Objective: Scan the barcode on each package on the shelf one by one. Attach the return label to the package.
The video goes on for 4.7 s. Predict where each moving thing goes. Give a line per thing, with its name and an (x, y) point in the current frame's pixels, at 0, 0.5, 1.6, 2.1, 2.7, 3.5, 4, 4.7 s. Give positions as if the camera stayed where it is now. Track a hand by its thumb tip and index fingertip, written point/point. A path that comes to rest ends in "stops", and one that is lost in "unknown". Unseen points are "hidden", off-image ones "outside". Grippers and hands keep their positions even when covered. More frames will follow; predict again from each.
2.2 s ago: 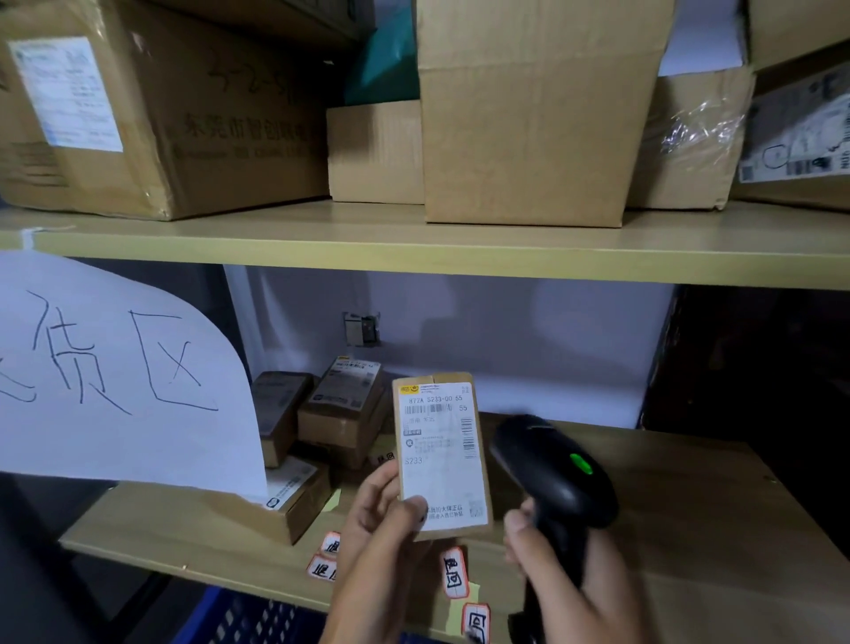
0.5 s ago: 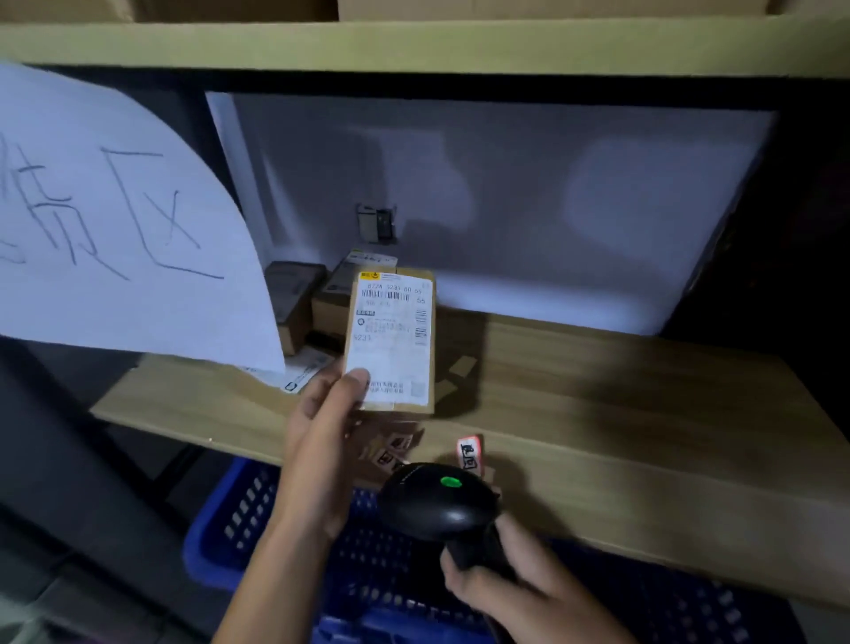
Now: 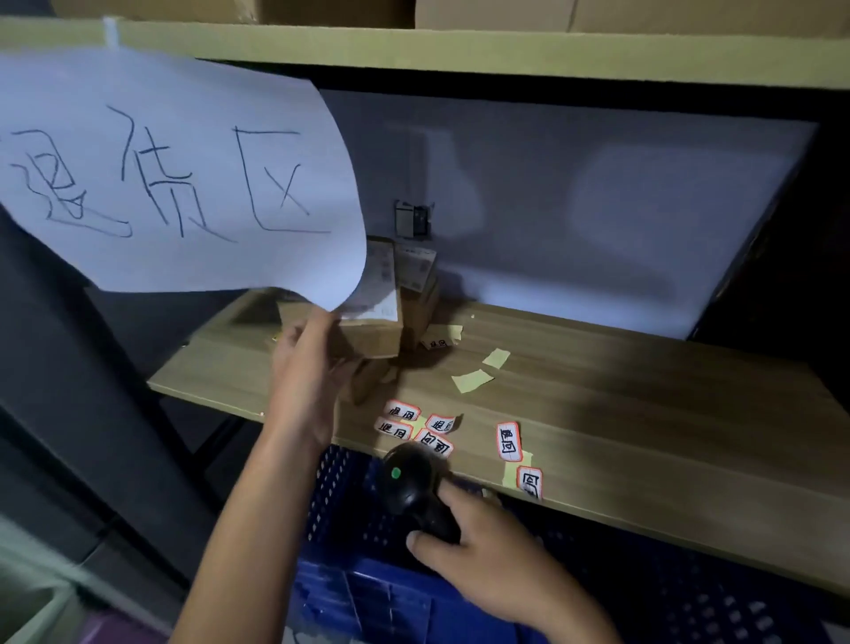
small cardboard package with shipping label: (365, 308) (350, 329) (385, 308) (498, 325) (534, 336) (611, 393) (625, 391) (625, 391)
red-bordered return label: (509, 441) (509, 441) (509, 441) (509, 441) (574, 443) (679, 446) (635, 455) (621, 471)
red-bordered return label: (530, 482) (530, 482) (530, 482) (530, 482) (585, 487) (673, 496) (626, 501) (613, 516)
left hand: (339, 304)/(344, 312) (320, 304)/(319, 314) (345, 298)/(337, 300) (474, 360)/(466, 336) (517, 375)/(502, 348) (618, 404)/(566, 378) (617, 464)/(627, 448) (594, 482)/(599, 461)
right hand: (405, 535)/(400, 493) (418, 532)/(436, 527) (393, 540)/(409, 504) (520, 433)/(531, 427) (519, 422)/(530, 433) (684, 447)/(690, 444) (648, 453)/(654, 447) (645, 471)/(651, 463)

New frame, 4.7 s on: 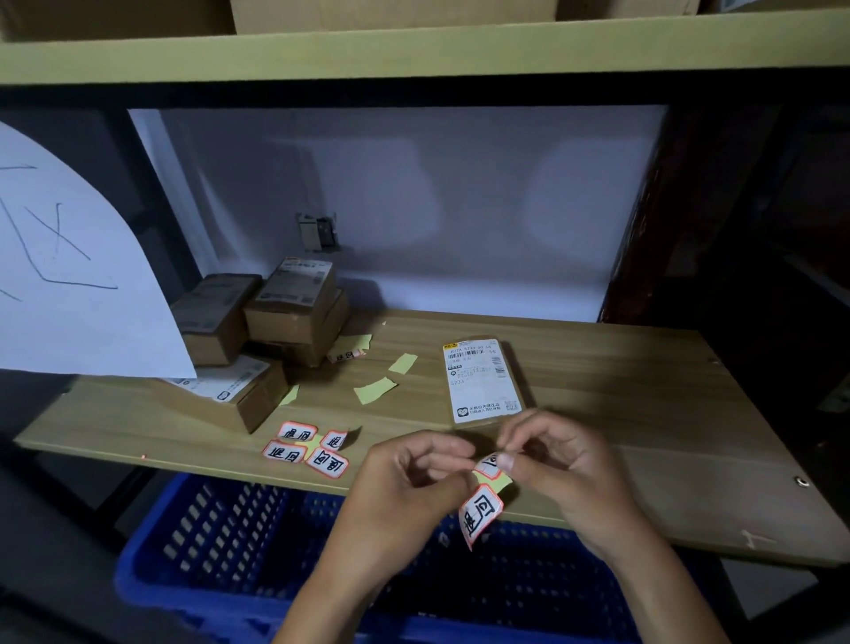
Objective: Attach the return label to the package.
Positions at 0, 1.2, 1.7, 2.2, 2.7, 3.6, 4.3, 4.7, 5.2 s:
small cardboard package with shipping label: (482, 385) (482, 385) (482, 385) (482, 385) (482, 385) (486, 378) (483, 380) (510, 381) (586, 378)
red-bordered return label: (493, 465) (511, 459) (497, 436) (499, 437) (511, 431) (499, 432) (490, 423) (518, 422) (604, 405)
red-bordered return label: (479, 513) (458, 490) (445, 469) stops
yellow backing paper scrap: hidden (493, 465) (479, 450) (467, 442) (424, 415) stops
left hand: (468, 479)/(471, 457) (445, 460)/(453, 435) (424, 423)/(437, 412) (453, 452)/(461, 452) (410, 393)/(422, 379) (488, 434)/(480, 431) (480, 433)/(472, 405) (490, 428)/(495, 406) (480, 367)/(482, 340)
right hand: (499, 462)/(507, 453) (514, 472)/(509, 460) (505, 446)/(510, 441) (506, 436)/(507, 433) (526, 435)/(525, 435) (504, 440)/(510, 443) (498, 435)/(518, 406) (532, 434)/(537, 409) (578, 396)/(574, 373)

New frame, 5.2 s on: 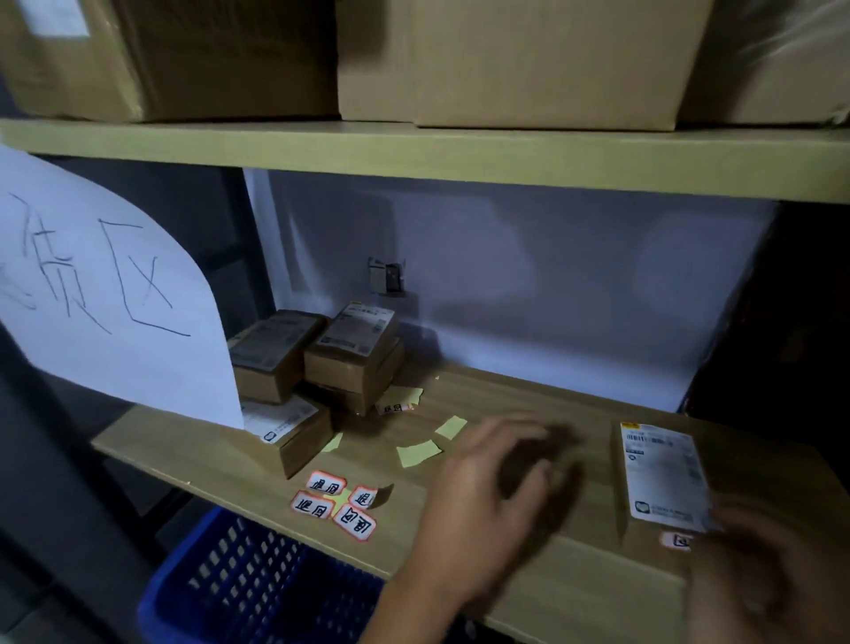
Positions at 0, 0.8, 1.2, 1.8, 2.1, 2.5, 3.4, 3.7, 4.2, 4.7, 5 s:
small cardboard package with shipping label: (352, 345) (360, 331) (531, 435) (556, 467) (556, 467) (556, 467) (556, 467) (556, 467) (556, 467) (558, 457) (552, 453)
red-bordered return label: (483, 571) (483, 571) (484, 569) (484, 565) (485, 562) (527, 566) (545, 558) (567, 540) (542, 527) (559, 522) (551, 512)
yellow backing paper scrap: (464, 552) (464, 552) (466, 550) (469, 548) (468, 550) (505, 578) (486, 563) (465, 572) stops
left hand: (536, 462)/(542, 430) (373, 392)/(369, 349) (484, 508)/(498, 457) (444, 582)/(465, 576) (443, 582)/(464, 577) (448, 569)/(466, 561) (476, 572)/(477, 585) (473, 551)/(444, 553) (543, 532)/(533, 506) (547, 517)/(539, 515) (542, 509)/(535, 510)
right hand: (656, 528)/(654, 500) (376, 348)/(378, 352) (547, 474)/(550, 485) (450, 603)/(465, 564) (476, 572)/(474, 565) (525, 611)/(513, 584) (545, 556)/(559, 537) (572, 551)/(574, 550) (557, 546)/(560, 545) (561, 530)/(568, 530) (553, 522)/(563, 526)

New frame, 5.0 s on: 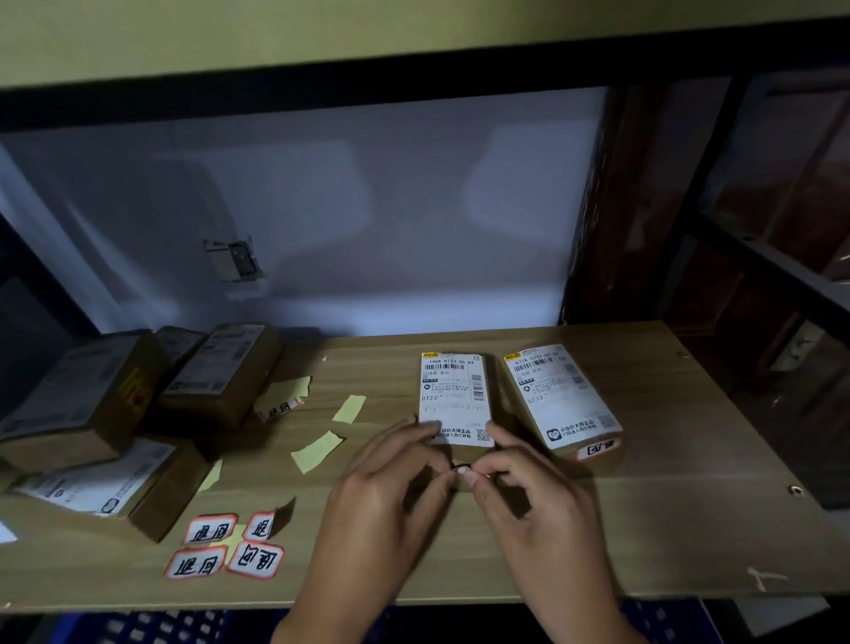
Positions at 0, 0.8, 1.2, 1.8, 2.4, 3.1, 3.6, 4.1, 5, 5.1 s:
small cardboard package with shipping label: (454, 404) (470, 408) (503, 406) stops
small cardboard package with shipping label: (80, 398) (80, 398) (80, 398) (80, 398) (80, 398) (80, 398) (218, 369) (382, 427) (375, 433) (375, 433)
red-bordered return label: (462, 469) (483, 464) (518, 456) stops
red-bordered return label: (259, 526) (259, 526) (259, 526) (250, 526) (240, 525) (296, 512) (356, 508) (540, 504) (380, 519) (394, 503)
red-bordered return label: (255, 559) (255, 559) (255, 559) (255, 559) (255, 556) (296, 545) (358, 545) (538, 549) (355, 583) (329, 572)
yellow backing sheet with return labels: (203, 546) (203, 546) (203, 546) (203, 546) (191, 547) (240, 560) (297, 546) (464, 524) (286, 582) (266, 571)
left hand: (451, 471)/(444, 474) (459, 479)/(463, 443) (494, 486)/(484, 418) (229, 579)/(235, 543) (242, 577)/(252, 546) (106, 461)/(76, 480) (247, 410)/(180, 364) (425, 452)/(366, 413) (323, 578)/(321, 554) (306, 570)/(304, 549)
right hand: (465, 479)/(474, 480) (492, 497)/(500, 447) unknown

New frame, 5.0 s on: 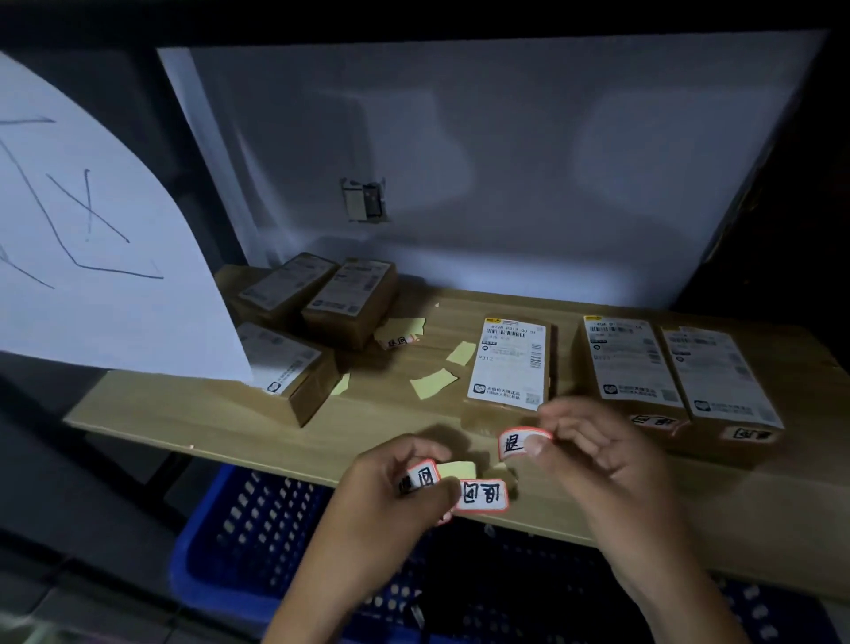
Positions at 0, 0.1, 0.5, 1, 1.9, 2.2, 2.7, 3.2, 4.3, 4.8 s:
small cardboard package with shipping label: (509, 372) (509, 372) (509, 372) (509, 372) (516, 363) (525, 366) (557, 378) stops
small cardboard package with shipping label: (283, 370) (283, 370) (283, 370) (283, 370) (283, 370) (283, 370) (283, 370) (290, 383) (597, 315) (594, 317)
red-bordered return label: (523, 442) (531, 433) (512, 428) (497, 428) (511, 410) (522, 410) (561, 393) stops
red-bordered return label: (481, 495) (453, 482) (444, 455) (444, 455) (444, 455) (444, 455) (444, 455) (444, 455) (444, 455) (518, 450)
yellow backing sheet with return labels: (425, 478) (404, 466) (385, 444) (385, 444) (385, 444) (385, 444) (385, 444) (385, 444) (385, 444) (501, 398)
left hand: (450, 485)/(451, 465) (431, 477)/(433, 458) (442, 445)/(436, 391) (489, 429)/(494, 417) (509, 413)/(511, 387) (506, 422)/(518, 389) (392, 376)/(398, 357) (297, 393)/(266, 371) (508, 345)/(526, 307) (484, 404)/(480, 368)
right hand: (531, 448)/(535, 416) (534, 440)/(545, 411) (522, 441)/(528, 436) (511, 441)/(513, 437) (530, 419)/(537, 415) (533, 433)/(544, 394) (473, 442)/(475, 425) (370, 412)/(370, 375) (655, 328)/(661, 313) (521, 451)/(543, 421)

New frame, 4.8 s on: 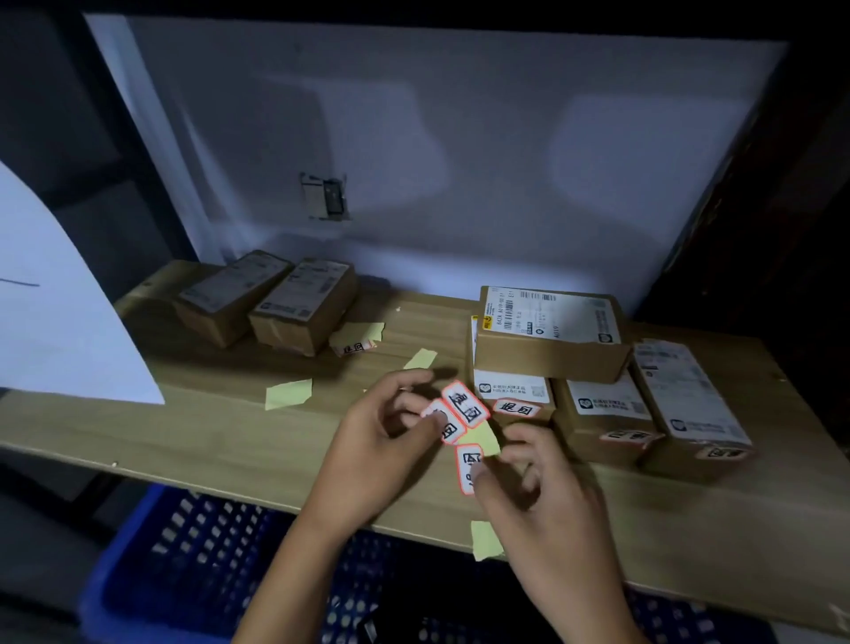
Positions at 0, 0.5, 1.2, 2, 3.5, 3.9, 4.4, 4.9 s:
small cardboard package with shipping label: (551, 329) (551, 329) (551, 329) (560, 326) (544, 310) (576, 306) (589, 321) (589, 321)
red-bordered return label: (470, 469) (436, 452) (495, 458) (664, 356) (588, 349) (580, 347) (595, 362) (595, 362)
yellow backing sheet with return labels: (454, 413) (390, 404) (369, 431) (361, 435) stops
left hand: (437, 418)/(435, 380) (390, 414)/(390, 408) (357, 433)/(346, 412) (612, 376)/(594, 307) (594, 357)/(571, 319) (594, 363)/(596, 317) (541, 339)/(539, 289) (273, 320)/(259, 283)
right hand: (472, 471)/(497, 438) (426, 457)/(427, 462) (480, 462)/(491, 461) (671, 373)/(677, 368) (599, 346)/(632, 319) (632, 346)/(634, 322) (589, 368)/(583, 332) (298, 312)/(318, 293)

